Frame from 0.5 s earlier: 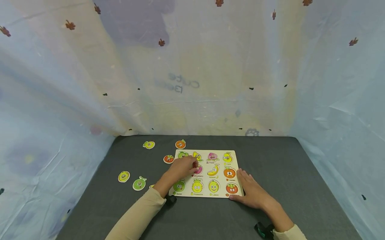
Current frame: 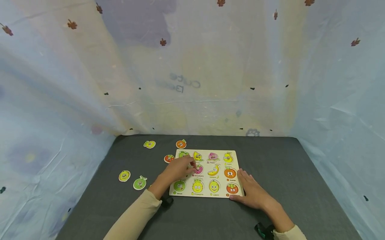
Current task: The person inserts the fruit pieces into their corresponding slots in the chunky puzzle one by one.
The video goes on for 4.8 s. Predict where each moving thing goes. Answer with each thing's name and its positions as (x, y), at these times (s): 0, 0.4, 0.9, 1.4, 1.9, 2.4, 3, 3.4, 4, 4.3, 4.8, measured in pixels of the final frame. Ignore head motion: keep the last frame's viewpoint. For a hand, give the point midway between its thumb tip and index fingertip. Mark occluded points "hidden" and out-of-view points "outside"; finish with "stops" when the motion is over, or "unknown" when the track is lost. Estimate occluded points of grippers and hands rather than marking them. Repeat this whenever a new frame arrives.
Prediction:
yellow banana puzzle piece: hidden hidden (158, 184) (158, 184) (158, 184) (158, 184) (160, 184) (160, 184) (160, 180) (161, 178) (167, 173)
left hand: (192, 170) (184, 167) (173, 169) (164, 173) (159, 178) (157, 183) (156, 187) (156, 186) (157, 183) (158, 179) (163, 175)

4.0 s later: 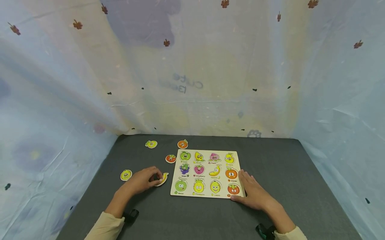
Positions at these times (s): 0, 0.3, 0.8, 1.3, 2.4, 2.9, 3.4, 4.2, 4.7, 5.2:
yellow banana puzzle piece: (162, 180) (163, 177) (169, 172) (176, 169) (198, 166) (204, 168) (208, 169) (216, 171) stops
left hand: (158, 182) (160, 179) (165, 175) (173, 172) (195, 168) (201, 169) (206, 170) (213, 172) stops

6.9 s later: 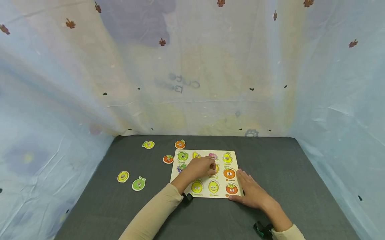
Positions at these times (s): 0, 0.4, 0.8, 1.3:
left hand: (213, 173) (204, 164) (194, 156) (186, 150)

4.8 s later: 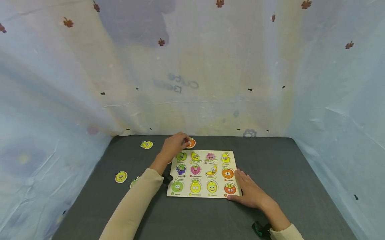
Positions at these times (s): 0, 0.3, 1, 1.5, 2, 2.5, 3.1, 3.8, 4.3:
orange fruit puzzle piece: (191, 143) (195, 145) (204, 151) (212, 158) (219, 163) (223, 168) (228, 172) stops
left hand: (187, 144) (191, 145) (201, 152) (209, 159) (216, 164) (221, 168) (226, 171) stops

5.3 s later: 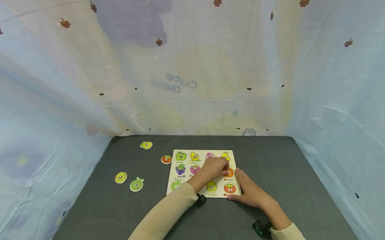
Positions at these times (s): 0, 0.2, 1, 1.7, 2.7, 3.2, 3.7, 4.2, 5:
left hand: (226, 173) (225, 173) (219, 169) (201, 164) (176, 162) (161, 165) (147, 172) (138, 180) (134, 186)

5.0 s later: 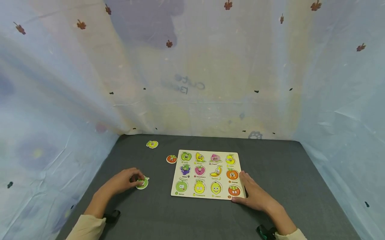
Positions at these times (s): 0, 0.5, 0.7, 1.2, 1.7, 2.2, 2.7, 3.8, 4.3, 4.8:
green melon puzzle piece: (142, 184) (142, 184) (143, 184) (147, 182) (152, 180) (159, 180) (166, 181) (179, 186) stops
left hand: (140, 184) (140, 184) (140, 184) (144, 182) (150, 180) (156, 180) (164, 182) (177, 186) stops

